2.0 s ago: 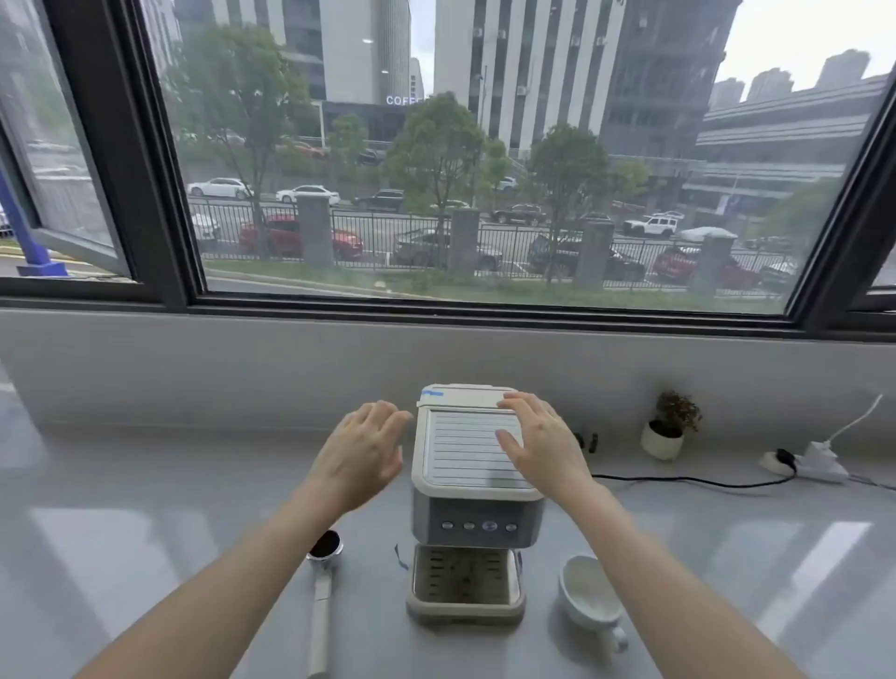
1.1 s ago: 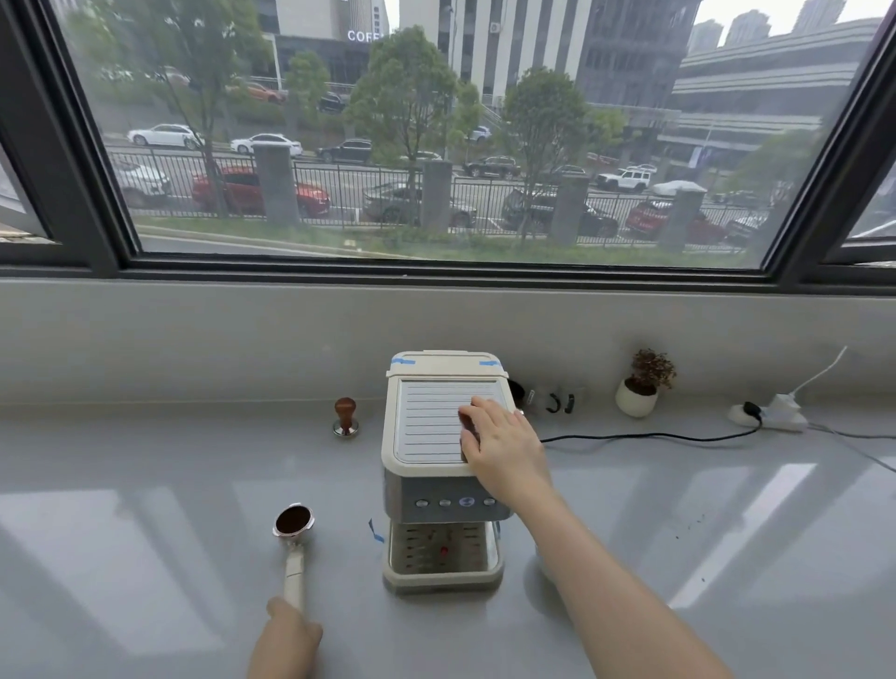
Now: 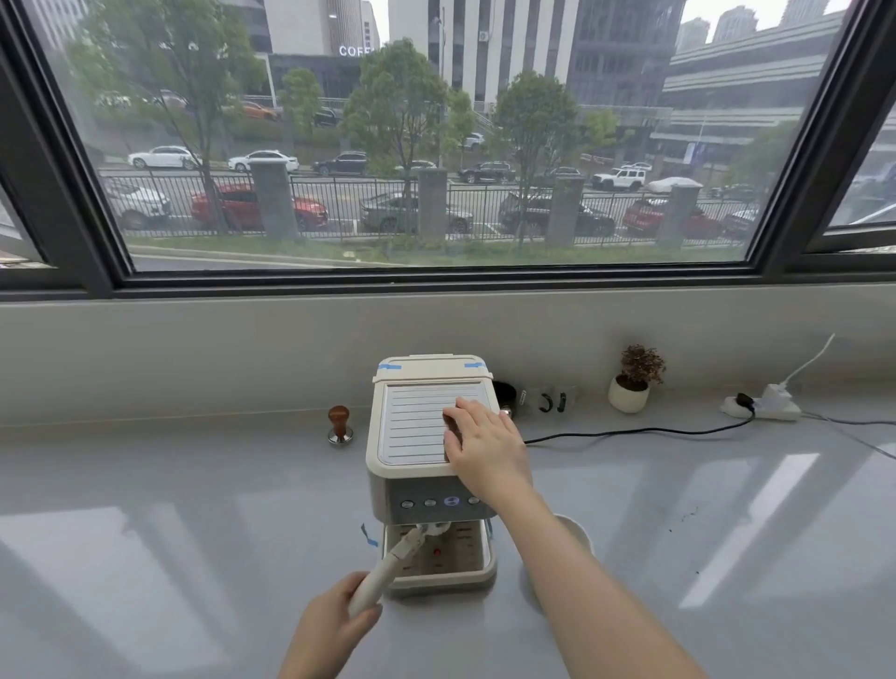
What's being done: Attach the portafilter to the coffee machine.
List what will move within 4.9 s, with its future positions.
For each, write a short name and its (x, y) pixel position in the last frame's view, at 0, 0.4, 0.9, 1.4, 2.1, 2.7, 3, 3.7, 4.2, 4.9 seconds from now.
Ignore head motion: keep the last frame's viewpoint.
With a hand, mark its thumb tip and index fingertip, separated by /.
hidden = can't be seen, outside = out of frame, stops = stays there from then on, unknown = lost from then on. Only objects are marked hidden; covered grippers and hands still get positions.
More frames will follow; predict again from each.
portafilter with cream handle: (398, 557) (396, 545) (374, 540) (370, 539) (371, 539) (374, 540) (361, 531) stops
left hand: (377, 613)/(381, 586) (379, 578)/(391, 560) (369, 564)/(378, 550) (364, 567)/(376, 549) (368, 570)/(374, 547) (369, 575)/(376, 547) (359, 560)/(369, 539) (368, 565)/(374, 533) (366, 560)/(376, 536) (367, 547)/(379, 547)

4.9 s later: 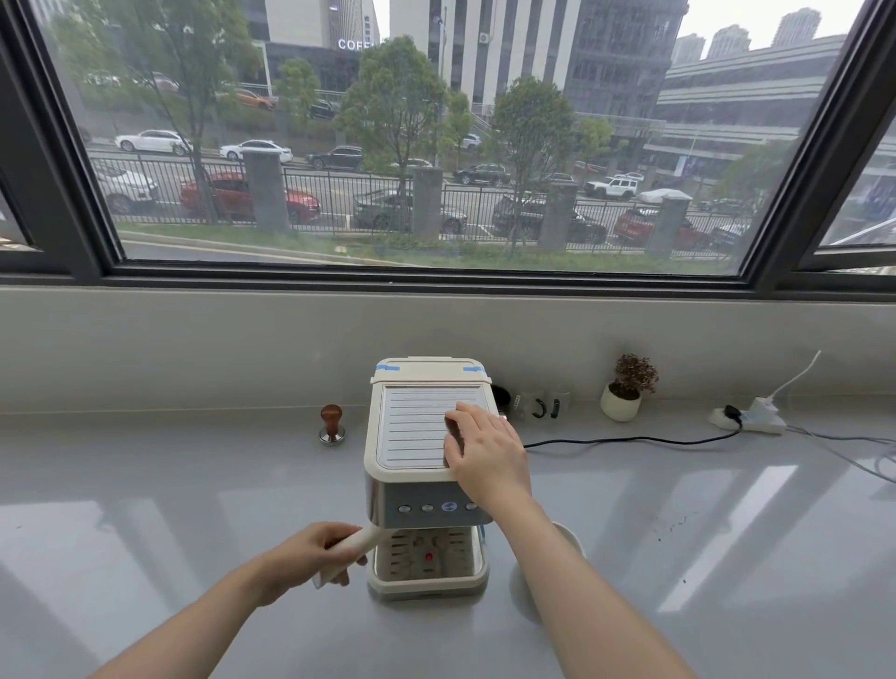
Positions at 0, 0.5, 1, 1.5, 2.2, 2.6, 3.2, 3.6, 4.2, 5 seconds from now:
portafilter with cream handle: (361, 542) (366, 538) (396, 550) (403, 553) (422, 556) stops
left hand: (361, 553)/(373, 552) (364, 556)/(367, 549) (394, 576)/(393, 565) (406, 587)/(401, 587) (437, 575)/(429, 591) (442, 578)/(433, 591) (446, 579)/(436, 593) (448, 576)/(437, 594) (439, 581)/(441, 595) (437, 574)/(439, 586)
right hand: (451, 432)/(449, 414) (450, 432)/(449, 413) (451, 432)/(449, 414) (451, 431)/(449, 413) (453, 432)/(450, 414) (458, 431)/(450, 416) (458, 431)/(450, 414) (461, 430)/(452, 414) (459, 431)/(451, 415) (496, 474)/(481, 449)

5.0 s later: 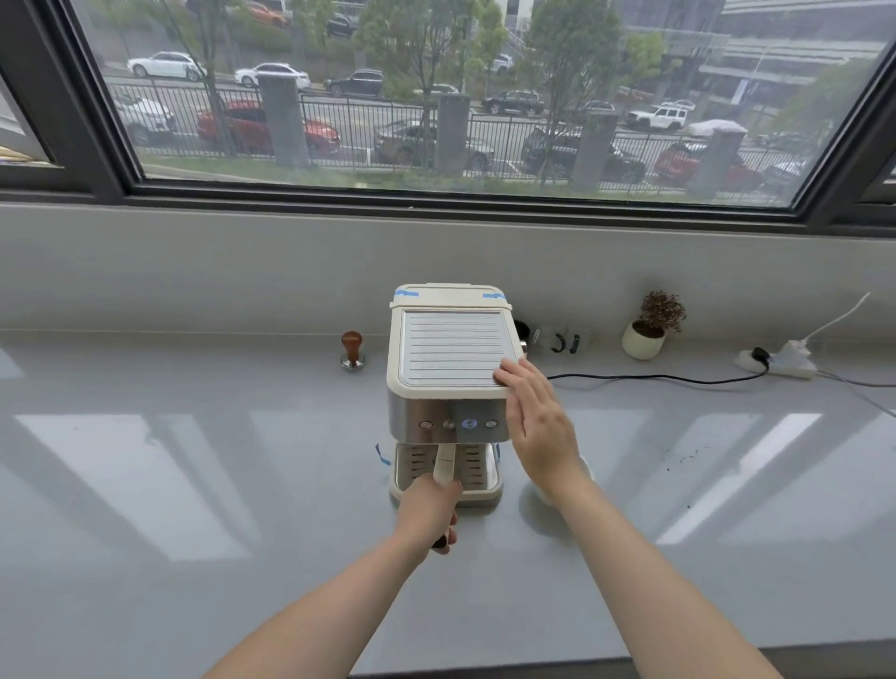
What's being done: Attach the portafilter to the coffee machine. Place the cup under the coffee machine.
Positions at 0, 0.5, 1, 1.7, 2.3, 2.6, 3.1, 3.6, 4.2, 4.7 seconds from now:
portafilter with cream handle: (444, 466) (445, 468) (445, 466) (445, 472) (442, 471) (443, 471) (441, 485) stops
white cup: (563, 480) (561, 480) (555, 475) (472, 463) (459, 459) stops
left hand: (451, 483)/(452, 495) (455, 481)/(454, 494) (451, 482)/(449, 493) (458, 485)/(460, 491) (453, 486)/(455, 493) (457, 483)/(457, 497) (436, 442)/(381, 390) (425, 437)/(403, 367) stops
right hand: (511, 394)/(498, 370) (579, 509)/(574, 524) (567, 508)/(555, 516) (493, 483)/(483, 501) (477, 475)/(471, 494) (469, 474)/(467, 494) (482, 442)/(510, 408) (465, 425)/(507, 371) (465, 423)/(504, 375) (482, 436)/(507, 379)

